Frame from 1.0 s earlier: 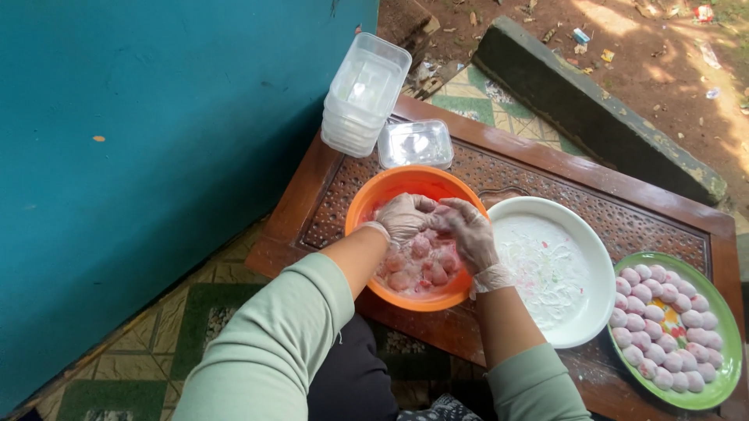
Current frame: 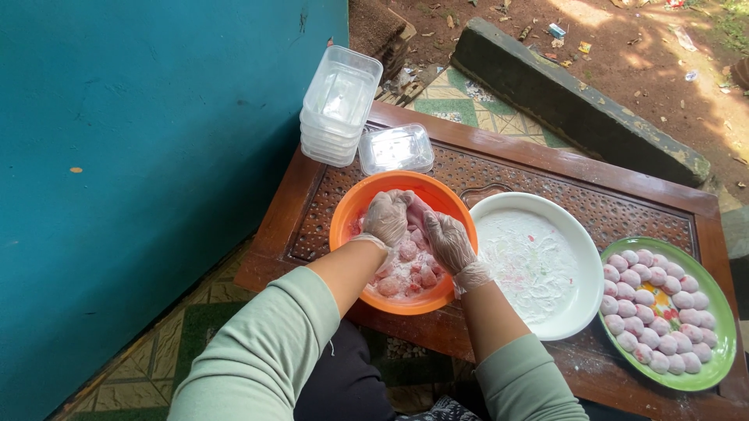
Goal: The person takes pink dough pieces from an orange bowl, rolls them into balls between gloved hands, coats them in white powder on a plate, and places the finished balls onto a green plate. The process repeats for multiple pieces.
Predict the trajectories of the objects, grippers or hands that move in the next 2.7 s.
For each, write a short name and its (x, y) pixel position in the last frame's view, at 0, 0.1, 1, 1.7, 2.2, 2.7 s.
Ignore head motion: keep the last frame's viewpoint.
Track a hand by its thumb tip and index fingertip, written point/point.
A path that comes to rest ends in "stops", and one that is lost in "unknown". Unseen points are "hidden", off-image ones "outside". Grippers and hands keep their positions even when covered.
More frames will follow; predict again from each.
pink dough piece: (417, 210) (414, 208) (431, 221) (431, 222) (434, 219) (454, 220)
left hand: (416, 195)/(420, 205) (412, 192)/(412, 202) (436, 207)/(427, 219) (432, 198)/(424, 218) (429, 212)/(427, 220) (452, 203)/(448, 207)
right hand: (423, 200)/(420, 227) (423, 201)/(421, 226) (430, 211)/(429, 222) (442, 204)/(434, 216) (451, 201)/(442, 211) (463, 222)/(465, 209)

